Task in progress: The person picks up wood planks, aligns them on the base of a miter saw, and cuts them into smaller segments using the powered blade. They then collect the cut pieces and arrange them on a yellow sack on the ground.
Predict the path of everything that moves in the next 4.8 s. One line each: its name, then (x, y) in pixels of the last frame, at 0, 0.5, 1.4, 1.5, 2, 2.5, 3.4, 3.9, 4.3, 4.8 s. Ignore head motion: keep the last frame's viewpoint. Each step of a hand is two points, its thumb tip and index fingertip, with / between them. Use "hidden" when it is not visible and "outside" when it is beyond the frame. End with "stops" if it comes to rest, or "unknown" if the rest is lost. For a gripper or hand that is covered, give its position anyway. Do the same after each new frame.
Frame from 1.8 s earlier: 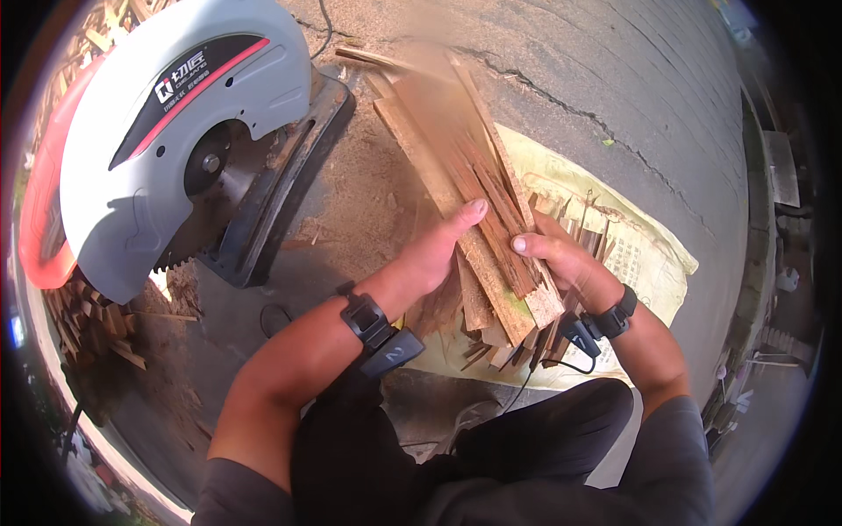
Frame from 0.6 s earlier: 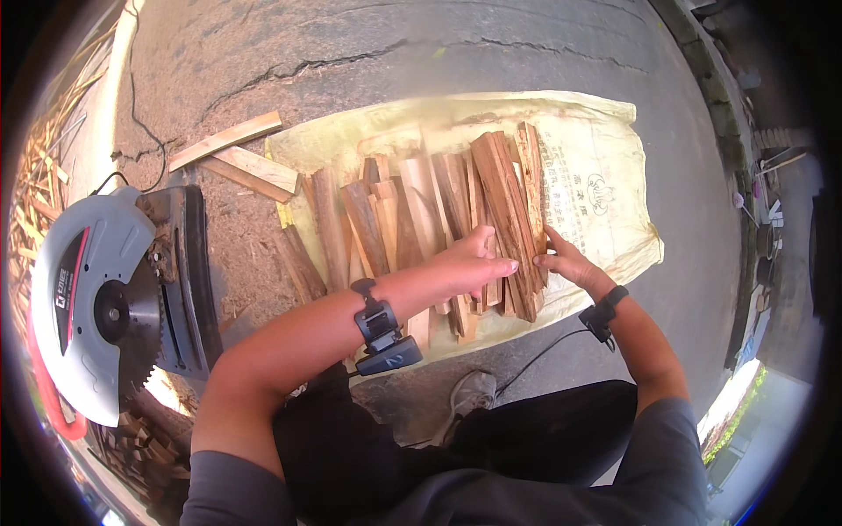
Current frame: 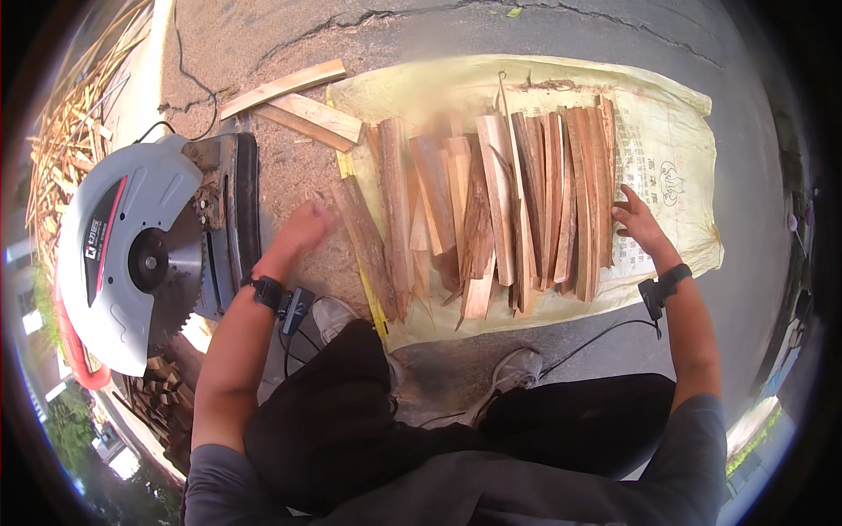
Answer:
dark rough wood plank: (364, 246) (360, 248) (369, 254) (361, 256) (366, 271) (353, 253) (337, 228) (422, 214) stops
left hand: (338, 214)/(332, 221) (369, 220)/(365, 204) (386, 225)/(385, 211) (379, 230)/(380, 217) (388, 246)/(384, 222) (353, 223)/(357, 215) (346, 216)/(333, 199) (402, 224)/(372, 198) (408, 226)/(408, 213) (355, 154)/(355, 171)
right hand: (612, 207)/(619, 186) (609, 211)/(610, 191) (614, 218)/(612, 195) (614, 217)/(612, 193) (614, 217)/(610, 194) (613, 214)/(607, 195) (612, 212)/(605, 197) (613, 212)/(607, 196) (618, 214)/(611, 199) (617, 223)/(618, 205)

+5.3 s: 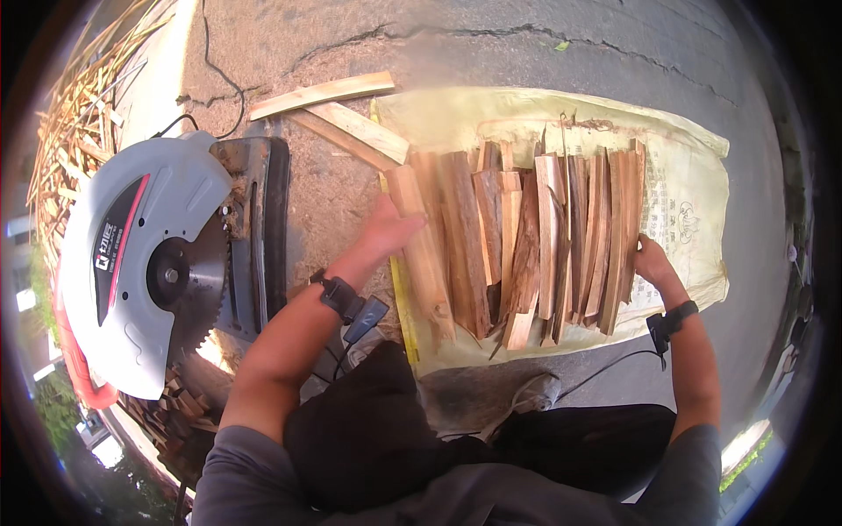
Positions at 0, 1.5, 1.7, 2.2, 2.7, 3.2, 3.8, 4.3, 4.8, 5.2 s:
tan split wood plank: (421, 250) (411, 253) (415, 254) (432, 248) (436, 240) (435, 241) (435, 241) (435, 241) hidden hidden
long pale wood plank: (322, 92) (322, 92) (322, 92) (322, 92) (322, 92) (322, 92) (322, 92) (332, 97) (399, 122) (399, 122)
pale thick wood block: (359, 130) (359, 130) (359, 130) (359, 130) (359, 130) (359, 130) (355, 133) (366, 138) (481, 231) (491, 241)
light brown wood stick: (343, 141) (343, 141) (343, 141) (343, 141) (343, 141) (343, 141) (336, 137) (389, 174) (462, 229) (459, 223)
left hand: (424, 215)/(403, 197) (413, 200)/(402, 203) (423, 210)/(407, 206) (440, 214)/(415, 192) (450, 229)/(433, 180) (381, 147)/(348, 153) (387, 132)/(338, 139) (370, 154)/(365, 134) (488, 294)/(471, 230) (462, 303)/(477, 275)
right hand: (633, 249)/(633, 236) (632, 249)/(631, 237) (633, 249)/(631, 238) (633, 249)/(631, 237) (632, 247)/(632, 243) (633, 248)/(634, 242) (633, 264)/(635, 245) (634, 266)/(634, 242) (629, 260)/(630, 247) (631, 255)/(631, 249)

